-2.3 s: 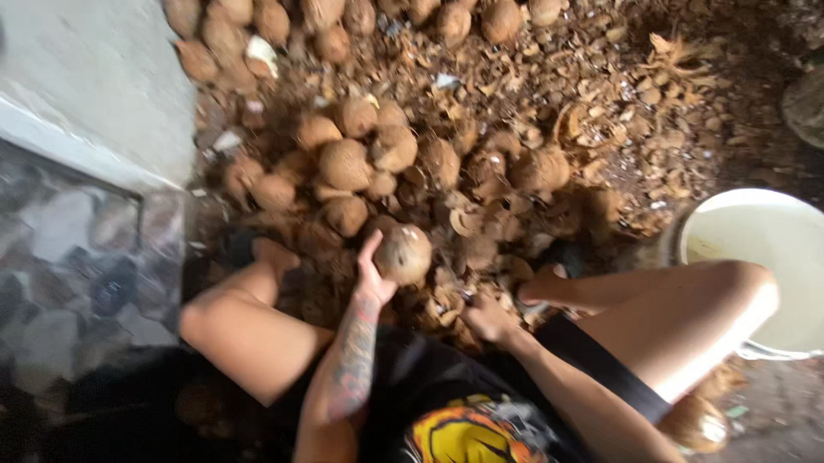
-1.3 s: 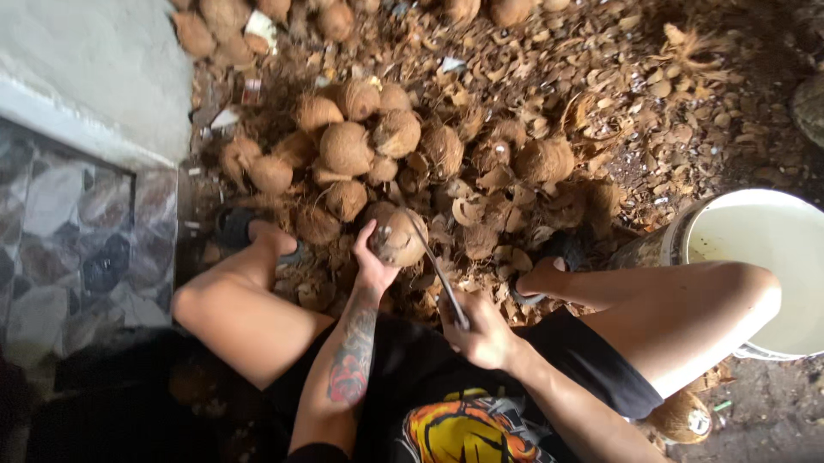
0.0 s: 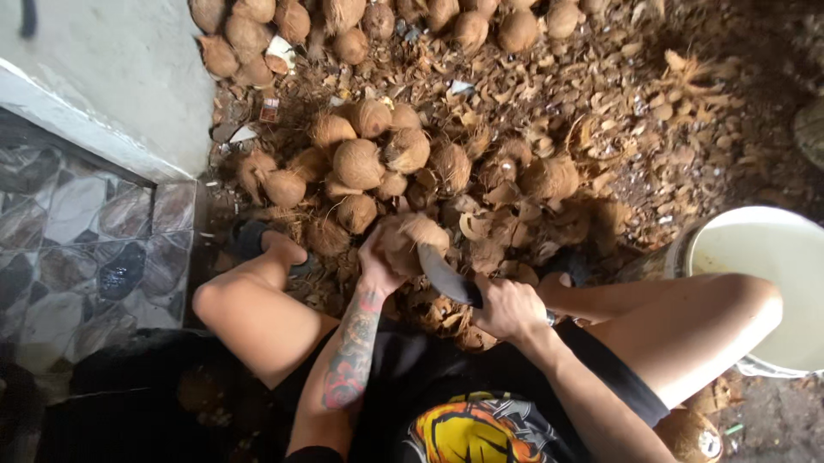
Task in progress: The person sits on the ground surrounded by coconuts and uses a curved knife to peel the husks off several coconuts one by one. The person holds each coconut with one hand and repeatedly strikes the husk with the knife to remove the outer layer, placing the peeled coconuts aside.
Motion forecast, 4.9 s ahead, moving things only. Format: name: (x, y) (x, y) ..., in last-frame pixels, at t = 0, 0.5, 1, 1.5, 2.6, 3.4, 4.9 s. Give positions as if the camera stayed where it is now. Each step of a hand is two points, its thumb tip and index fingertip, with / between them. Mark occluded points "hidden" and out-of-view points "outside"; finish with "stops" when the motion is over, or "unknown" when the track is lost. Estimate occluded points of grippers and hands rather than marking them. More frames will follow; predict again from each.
curved knife: (447, 278) (432, 252) (436, 253) (452, 267) (522, 236) (467, 258) (437, 276)
left hand: (378, 219)/(409, 218) (385, 229)/(416, 233) (380, 233)/(417, 232) (384, 223)/(423, 223) (397, 233)/(415, 247) (381, 224)/(407, 222) (391, 223)/(404, 234)
right hand: (471, 319)/(483, 294) (456, 303)/(455, 286) (452, 305)/(444, 297) (449, 319)/(452, 309) (474, 303)/(481, 309) (448, 358)/(467, 347) (457, 340)/(456, 305)

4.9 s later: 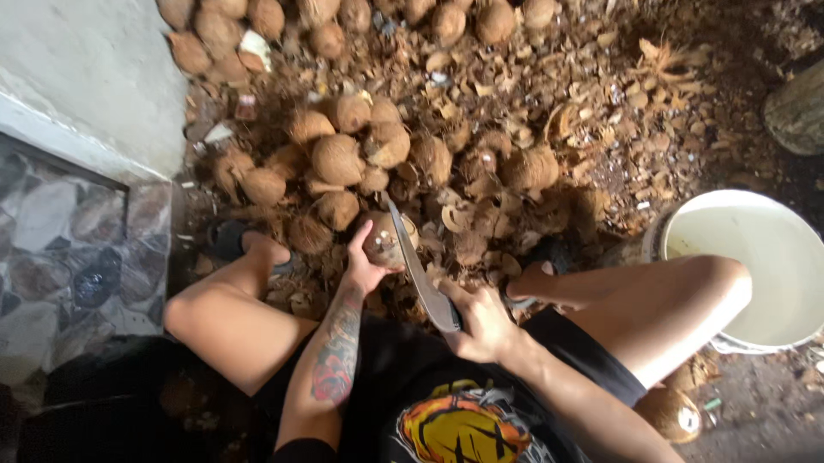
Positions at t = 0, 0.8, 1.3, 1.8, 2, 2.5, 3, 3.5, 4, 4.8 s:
small brown coconut with white nicks: (389, 242) (394, 239) (389, 248) (389, 245) (386, 236) (390, 247) (382, 237) (387, 236) (376, 228) (386, 246)
curved knife: (420, 274) (434, 267) (460, 257) (515, 239) (428, 267) (455, 254) (448, 262) (461, 251) (442, 260) (473, 239)
left hand: (374, 223)/(388, 233) (379, 222)/(382, 229) (370, 228)/(381, 237) (371, 224)/(378, 226) (362, 225)/(374, 223) (372, 227)/(379, 235) (357, 224)/(372, 224) (357, 219)/(367, 215) (341, 224)/(354, 213) (362, 227)/(379, 233)
right hand: (440, 337)/(439, 303) (446, 318)/(448, 312) (459, 307)/(444, 304) (454, 299)/(452, 307) (432, 312)/(442, 319) (455, 310)/(445, 309) (446, 335)/(444, 336) (455, 293)/(463, 298) (448, 296)/(449, 302) (455, 302)/(452, 304)

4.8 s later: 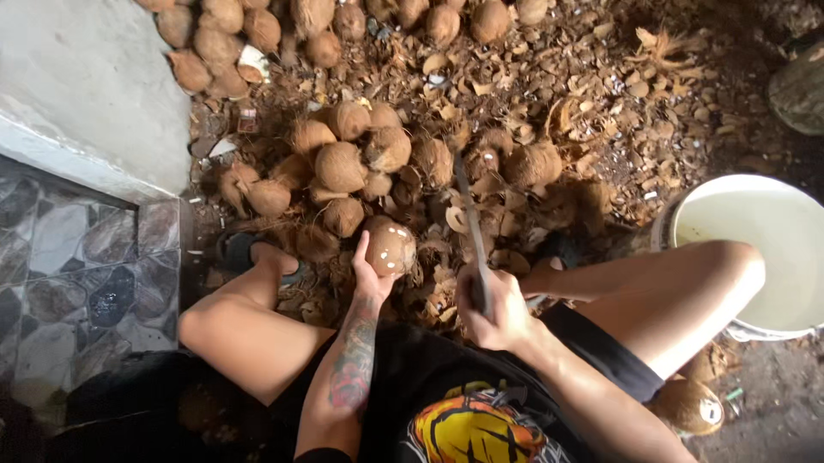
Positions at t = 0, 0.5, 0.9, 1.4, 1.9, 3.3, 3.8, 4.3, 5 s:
small brown coconut with white nicks: (390, 250) (388, 243) (395, 250) (394, 254) (392, 267) (391, 251) (398, 261) (387, 247) (391, 254)
curved knife: (475, 238) (462, 253) (441, 283) (447, 277) (497, 278) (439, 276) (461, 270) (438, 275) (476, 234)
left hand: (366, 232)/(383, 237) (359, 217)/(363, 242) (378, 229)/(387, 236) (365, 234)/(381, 241) (370, 249)/(387, 257) (363, 240)/(380, 239) (374, 237)/(391, 244) (357, 233)/(373, 233) (363, 236)/(382, 245)
right hand: (461, 302)/(458, 304) (460, 291)/(463, 299) (445, 326)/(448, 319) (455, 318)/(448, 310) (458, 315)/(459, 312) (447, 320)/(445, 313) (466, 310)/(456, 308) (446, 334)/(454, 341) (462, 317)/(459, 309)

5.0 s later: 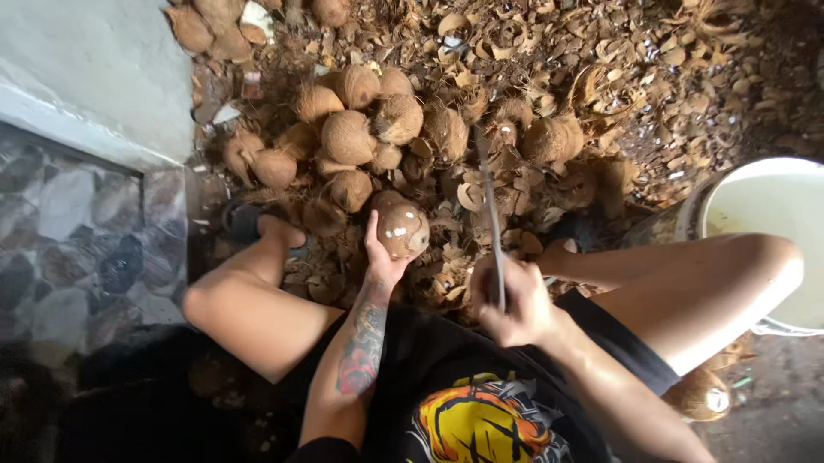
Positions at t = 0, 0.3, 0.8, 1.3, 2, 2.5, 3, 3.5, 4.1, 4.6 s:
curved knife: (493, 219) (454, 261) (443, 249) (528, 258) (450, 251) (525, 228) (458, 229) (459, 251) (464, 230) (465, 241)
left hand: (373, 213)/(392, 222) (380, 210)/(393, 214) (378, 213)/(390, 217) (379, 215)/(395, 225) (383, 209)/(398, 219) (383, 212)/(401, 214) (378, 220)/(399, 213) (381, 214)/(395, 214) (367, 222)/(378, 209) (355, 214)/(402, 203)
right hand: (475, 306)/(471, 298) (459, 301)/(460, 317) (455, 308)/(460, 304) (474, 306)/(479, 303) (460, 308)/(461, 293) (482, 310)/(487, 310) (467, 299)/(471, 296) (468, 309)/(463, 298) (470, 293)/(470, 304) (475, 294)/(480, 298)

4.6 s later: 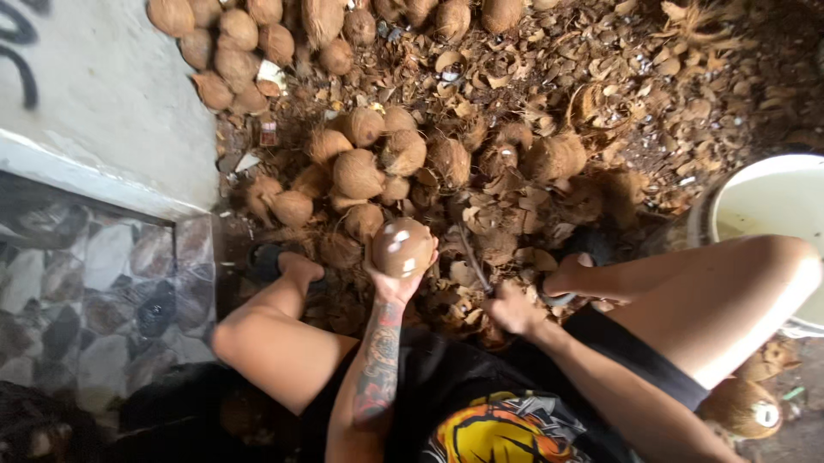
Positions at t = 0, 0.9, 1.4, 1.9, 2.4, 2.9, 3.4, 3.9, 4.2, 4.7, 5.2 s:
small brown coconut with white nicks: (402, 248) (424, 262) (409, 256) (400, 248) (414, 252) (415, 251) (428, 276) (427, 241) (299, 210) (188, 404) (247, 402)
curved knife: (474, 261) (505, 257) (482, 256) (452, 256) (449, 274) (476, 227) (483, 166) (479, 187) stops
left hand: (367, 244)/(412, 230) (406, 244)/(424, 248) (381, 239)/(402, 240) (371, 237)/(394, 230) (388, 235)/(407, 234) (396, 231)/(401, 230) (419, 254)/(421, 259) (413, 220)/(416, 224) (246, 219)/(271, 199) (114, 460)/(162, 397) (197, 444)/(241, 396)
right hand: (488, 313)/(495, 317) (489, 315)/(488, 314) (489, 316)/(497, 311) (469, 322)/(468, 291) (469, 333)/(473, 313) (482, 281)/(491, 269) (490, 214)/(500, 194) (450, 202)/(456, 201) (300, 179)/(302, 176) (177, 373)/(199, 367) (249, 379)/(265, 399)

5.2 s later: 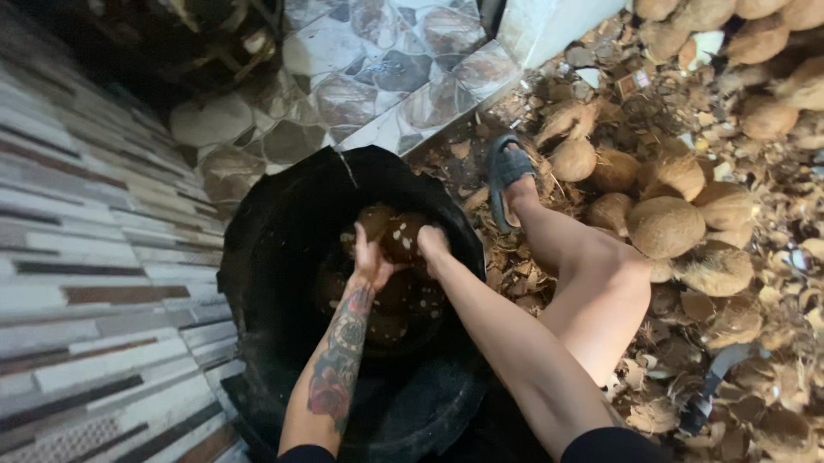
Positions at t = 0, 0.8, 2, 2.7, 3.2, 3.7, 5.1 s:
curved knife: (716, 377) (716, 377) (716, 377) (733, 376) outside (712, 453) outside
large round brown coconut: (666, 226) (666, 226) (658, 232) (717, 273) (716, 357) (655, 361) (653, 352)
left hand: (354, 219)/(394, 223) (390, 107)/(417, 119) (688, 234)/(612, 196) (683, 222)/(696, 229) (672, 318)/(700, 341) (640, 319)/(660, 339) (637, 309)/(653, 324)
right hand: (422, 230)/(409, 253) (639, 206)/(631, 204) outside (685, 407)/(681, 416) outside outside/(680, 459) outside

